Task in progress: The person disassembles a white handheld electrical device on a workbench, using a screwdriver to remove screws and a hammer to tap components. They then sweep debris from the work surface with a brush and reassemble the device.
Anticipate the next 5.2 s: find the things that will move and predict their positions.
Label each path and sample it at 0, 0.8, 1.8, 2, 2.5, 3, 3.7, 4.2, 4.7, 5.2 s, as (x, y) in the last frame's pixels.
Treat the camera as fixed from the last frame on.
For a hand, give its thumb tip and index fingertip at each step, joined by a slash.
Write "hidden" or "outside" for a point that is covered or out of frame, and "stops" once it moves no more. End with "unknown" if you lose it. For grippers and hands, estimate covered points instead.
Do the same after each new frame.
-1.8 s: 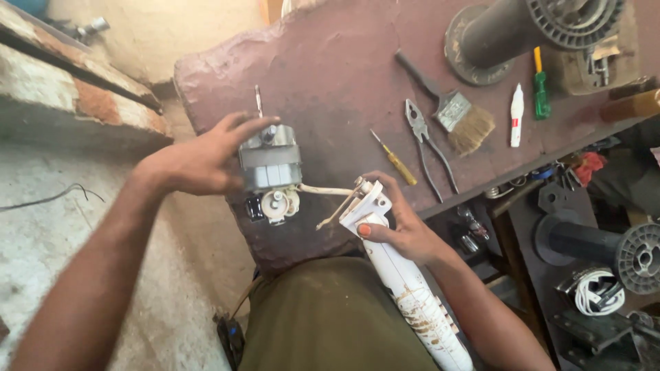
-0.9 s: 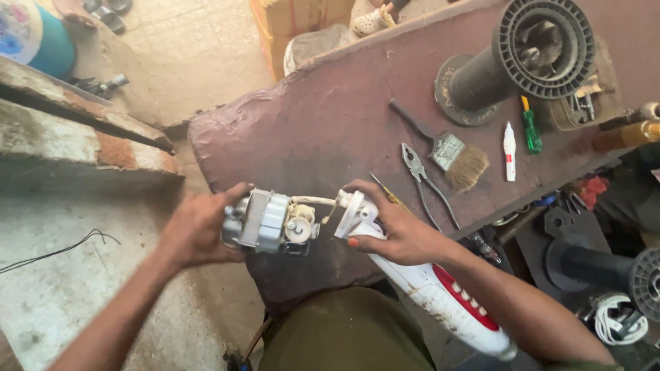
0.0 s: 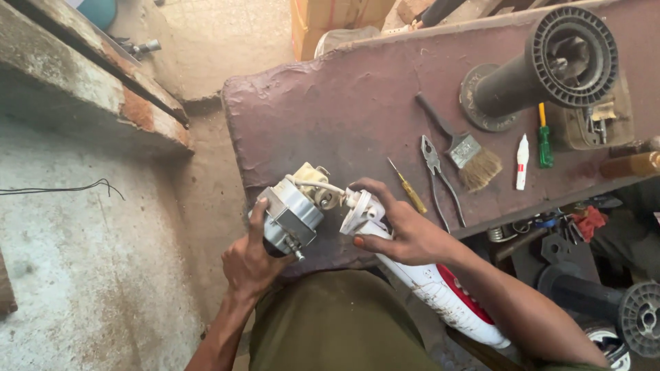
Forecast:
silver electric fan motor: (293, 212) (305, 169) (310, 165) (310, 165) (306, 168) (305, 166) (306, 161) (310, 162) (311, 168) (312, 154)
white plastic fan housing with red panel: (428, 280) (421, 288) (411, 280) (409, 276) (409, 274) (405, 273) (405, 273) (410, 277) (416, 282) (414, 281)
small yellow screwdriver: (408, 189) (408, 189) (408, 189) (408, 189) (393, 189) (393, 207) hidden hidden hidden hidden
left hand: (299, 245)/(262, 196) (303, 206)/(304, 176) (346, 249)/(340, 220) (349, 230)/(366, 195) (361, 203)/(370, 182) (356, 199)/(366, 179) (354, 199)/(363, 180) (357, 203)/(362, 189) (365, 206)/(371, 198) (360, 200)/(367, 186)
right hand: (360, 243)/(354, 183) (384, 233)/(375, 186) (366, 235)/(362, 191) (365, 231)/(368, 187) (413, 203)/(419, 188) (414, 220)/(415, 206) (401, 208)/(406, 206) (383, 214)/(384, 204) (380, 215)/(388, 214) (387, 199)/(392, 197)

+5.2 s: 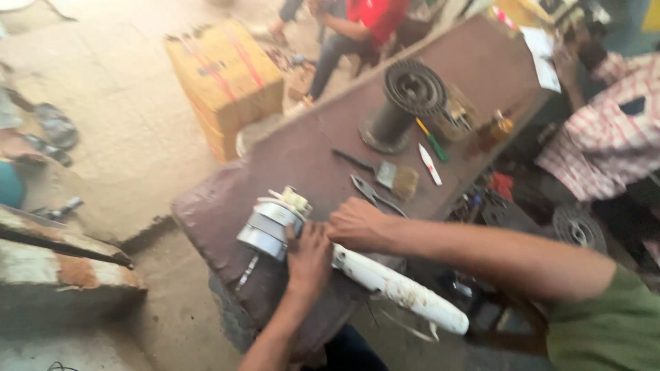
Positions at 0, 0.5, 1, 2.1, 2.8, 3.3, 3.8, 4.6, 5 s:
white plastic fan housing with red panel: (394, 286) (394, 290) (392, 295) (367, 288) (362, 283) stops
right hand: (343, 233)/(346, 230) (341, 239)/(348, 235) (357, 247)/(356, 239) (350, 298)/(361, 259) (352, 293)/(361, 252) (347, 295)/(355, 252) stops

